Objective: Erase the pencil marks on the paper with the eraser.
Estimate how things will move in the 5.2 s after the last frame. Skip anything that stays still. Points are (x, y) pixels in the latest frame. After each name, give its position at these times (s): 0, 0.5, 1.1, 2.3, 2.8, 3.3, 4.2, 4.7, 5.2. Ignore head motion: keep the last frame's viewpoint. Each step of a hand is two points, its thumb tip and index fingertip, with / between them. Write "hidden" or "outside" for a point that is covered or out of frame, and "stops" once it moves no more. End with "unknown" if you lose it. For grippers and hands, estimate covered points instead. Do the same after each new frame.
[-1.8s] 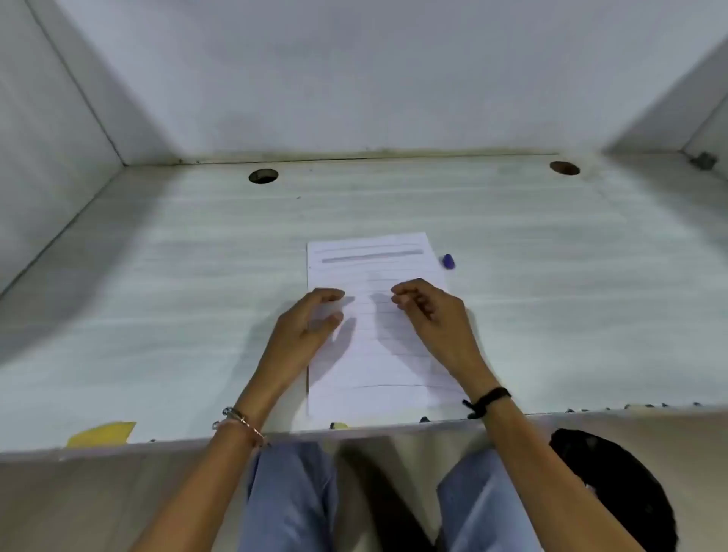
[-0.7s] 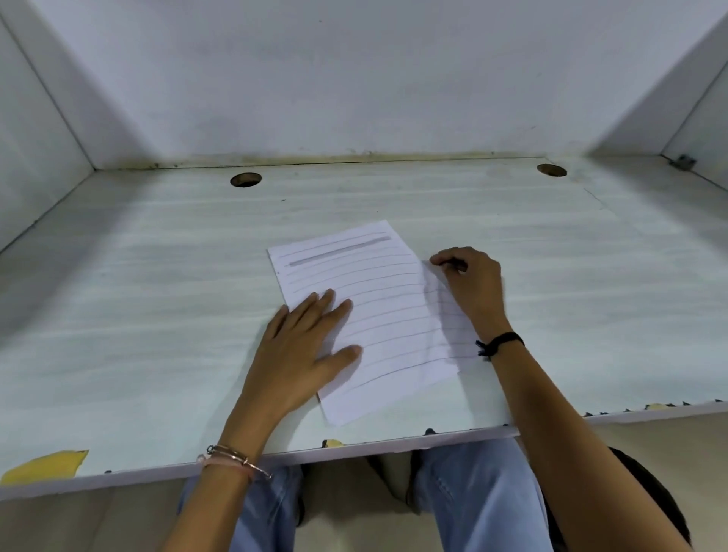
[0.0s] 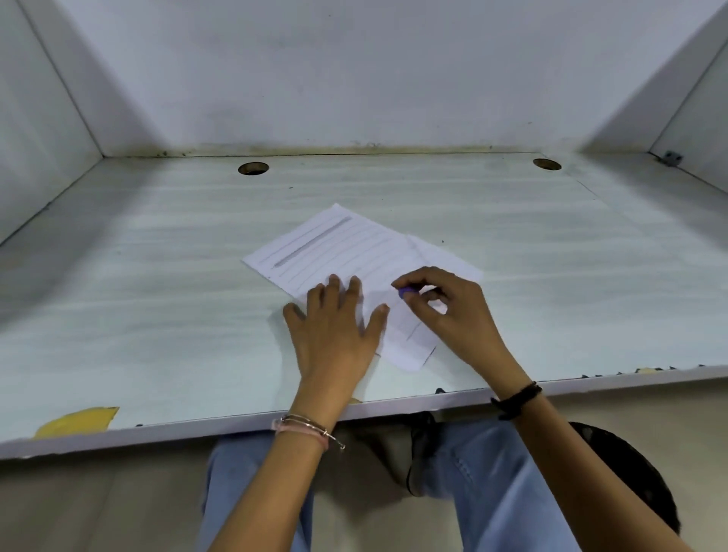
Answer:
white paper sheet with pencil lines: (364, 281) (352, 278) (352, 277) (351, 277) (352, 277) (352, 277) (352, 278) (353, 278) (350, 291)
small purple eraser: (407, 293) (418, 318) (417, 324) (422, 315) (426, 339) (416, 340) (422, 347) (454, 302) (434, 315)
left hand: (382, 303)/(354, 272) (402, 330)/(400, 279) (393, 323)/(408, 287) (392, 325)/(407, 289) (393, 325)/(407, 289) (394, 326)/(407, 289) (395, 323)/(406, 289) (393, 324)/(408, 291) (433, 352)/(413, 295)
right hand: (409, 292)/(398, 286) (427, 327)/(407, 317) (415, 334)/(412, 331) (419, 325)/(421, 328) (422, 351)/(422, 352) (414, 350)/(413, 351) (417, 360)/(415, 360) (451, 311)/(445, 310) (432, 321)/(431, 318)

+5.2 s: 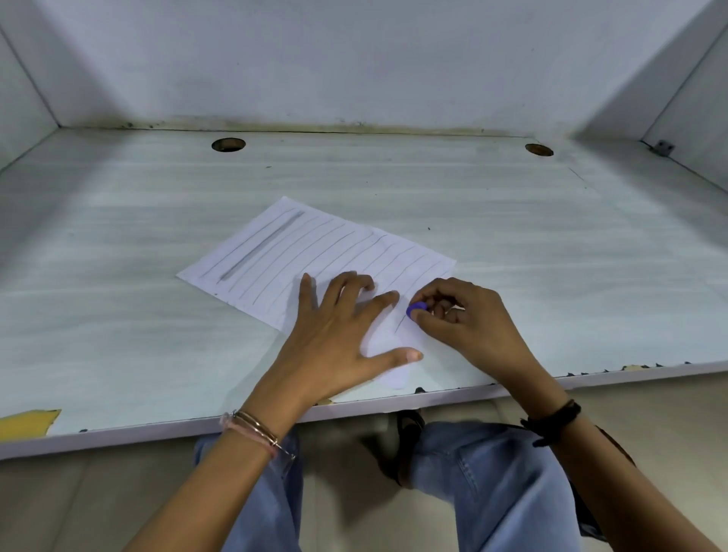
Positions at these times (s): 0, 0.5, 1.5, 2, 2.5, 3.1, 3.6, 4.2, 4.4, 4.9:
small purple eraser: (416, 308) (393, 338) (397, 328) (396, 331) (419, 298) (417, 292) (418, 294) (432, 270) (423, 289) (416, 299)
left hand: (415, 349)/(395, 286) (416, 359)/(396, 278) (417, 358)/(397, 278) (416, 358)/(396, 277) (412, 336)/(396, 274) (426, 328)/(416, 257) stops
right hand: (415, 315)/(414, 312) (399, 343)/(392, 340) (399, 330)/(396, 330) (397, 330)/(397, 330) (417, 304)/(415, 302) (417, 297)/(416, 294) (414, 299)/(413, 296) (425, 281)/(424, 276) (419, 301)/(418, 295) (412, 310)/(412, 304)

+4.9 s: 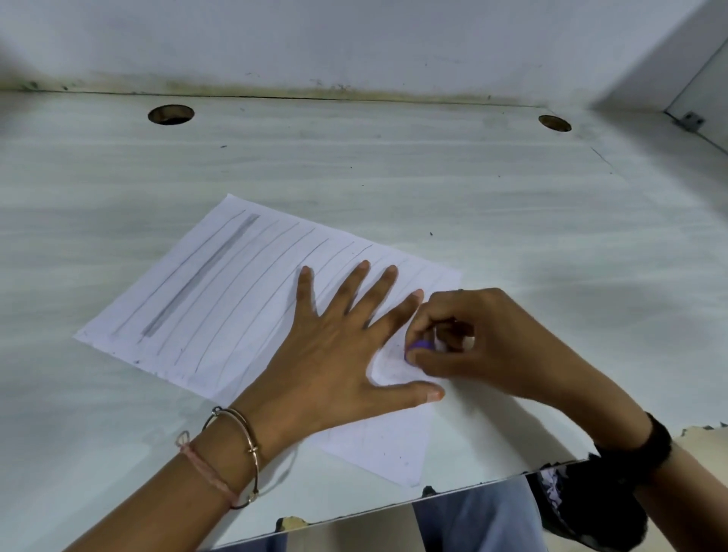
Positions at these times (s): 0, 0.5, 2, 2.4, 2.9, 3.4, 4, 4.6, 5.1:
small purple eraser: (420, 348) (441, 303) (468, 269) (450, 289) (465, 273) (396, 364) (372, 418) (359, 437) (367, 414)
left hand: (435, 389)/(420, 281) (434, 384)/(419, 279) (450, 348)/(437, 260) (449, 349)/(436, 261) (449, 348)/(435, 261) (384, 293)/(402, 268) (370, 461)/(370, 333) (370, 467)/(372, 335) (327, 399)/(370, 332)
right hand: (414, 362)/(415, 358) (437, 309)/(438, 307) (460, 277)/(462, 278) (442, 300)/(444, 300) (452, 280)/(456, 281) (393, 374)/(387, 362) (367, 427)/(369, 428) (358, 446)/(355, 448) (365, 424)/(361, 428)

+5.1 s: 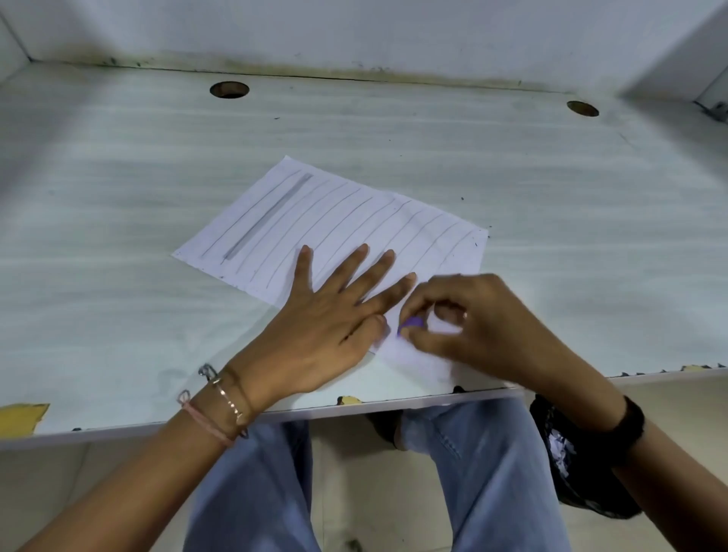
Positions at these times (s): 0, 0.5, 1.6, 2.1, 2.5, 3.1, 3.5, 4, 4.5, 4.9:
small purple eraser: (411, 326) (431, 285) (415, 321) (447, 277) (446, 307) (437, 282) (444, 268) (443, 279) (432, 304) (450, 283)
left hand: (379, 310)/(413, 265) (377, 314)/(412, 265) (378, 313)/(412, 264) (380, 312)/(407, 260) (405, 286)/(414, 272) (411, 272)/(433, 241) stops
right hand: (408, 335)/(407, 335) (426, 295)/(425, 294) (408, 330)/(407, 328) (441, 284)/(439, 278) (446, 315)/(439, 303) (438, 294)/(428, 285) (443, 281)/(437, 275) (442, 291)/(436, 284) (433, 320)/(427, 315) (451, 297)/(443, 289)

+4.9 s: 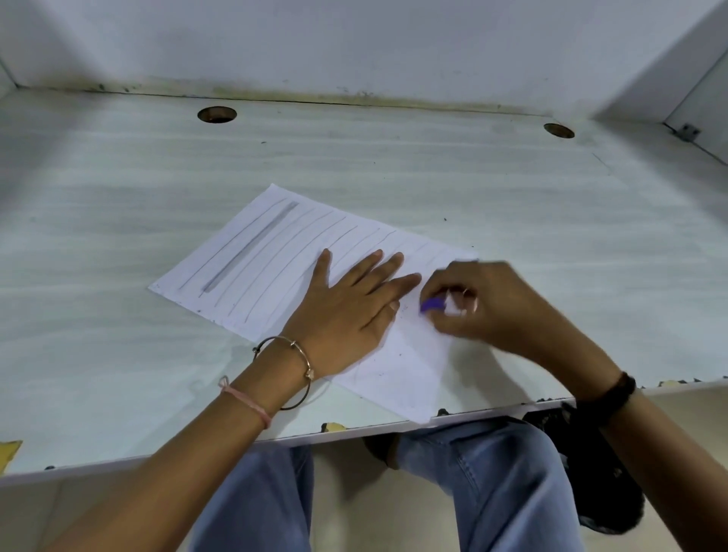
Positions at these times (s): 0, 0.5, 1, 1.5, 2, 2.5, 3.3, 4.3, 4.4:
small purple eraser: (432, 305) (411, 325) (425, 283) (432, 299) (439, 291) (442, 283) (441, 282) (439, 280) (460, 261)
left hand: (393, 293)/(418, 264) (394, 304)/(417, 266) (392, 299)/(415, 260) (392, 300)/(418, 262) (390, 296)/(417, 262) (439, 315)/(433, 256) (441, 315)/(431, 252) stops
right hand: (434, 319)/(426, 311) (410, 337)/(407, 329) (419, 294)/(420, 292) (430, 311)/(428, 307) (435, 302)/(431, 298) (438, 288)/(437, 285) (441, 293)/(435, 292) (439, 289)/(437, 287) (454, 271)/(453, 272)

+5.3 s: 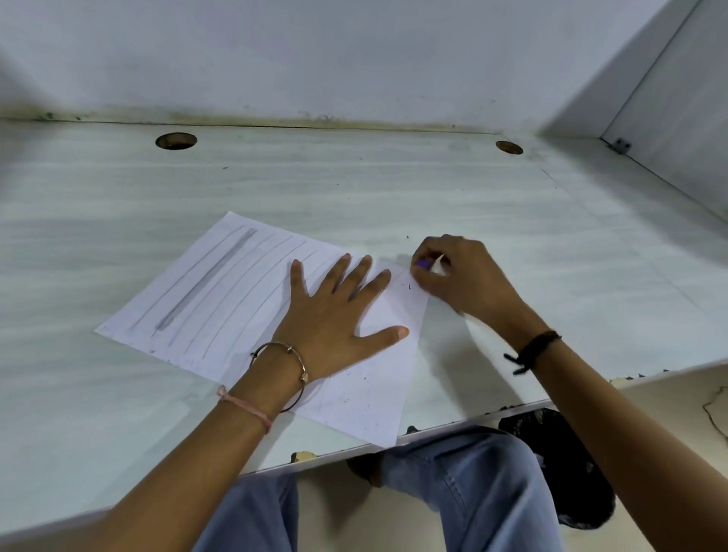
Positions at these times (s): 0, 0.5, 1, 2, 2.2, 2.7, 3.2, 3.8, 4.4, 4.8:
small purple eraser: (423, 264) (409, 303) (436, 271) (372, 320) (369, 324) (331, 356) (331, 345) (334, 335) (341, 322) (341, 325)
left hand: (400, 328)/(387, 264) (405, 329)/(386, 264) (400, 327)/(385, 263) (340, 284)/(363, 261) (337, 296)/(351, 271) (309, 327)/(328, 287) stops
right hand: (417, 276)/(415, 276) (407, 314)/(407, 313) (429, 277)/(430, 276) (363, 324)/(363, 323) (362, 333)/(360, 329) (330, 362)/(326, 353) (329, 354)/(324, 351) (334, 343)/(330, 341) (341, 326)/(338, 326) (338, 335)/(335, 334)

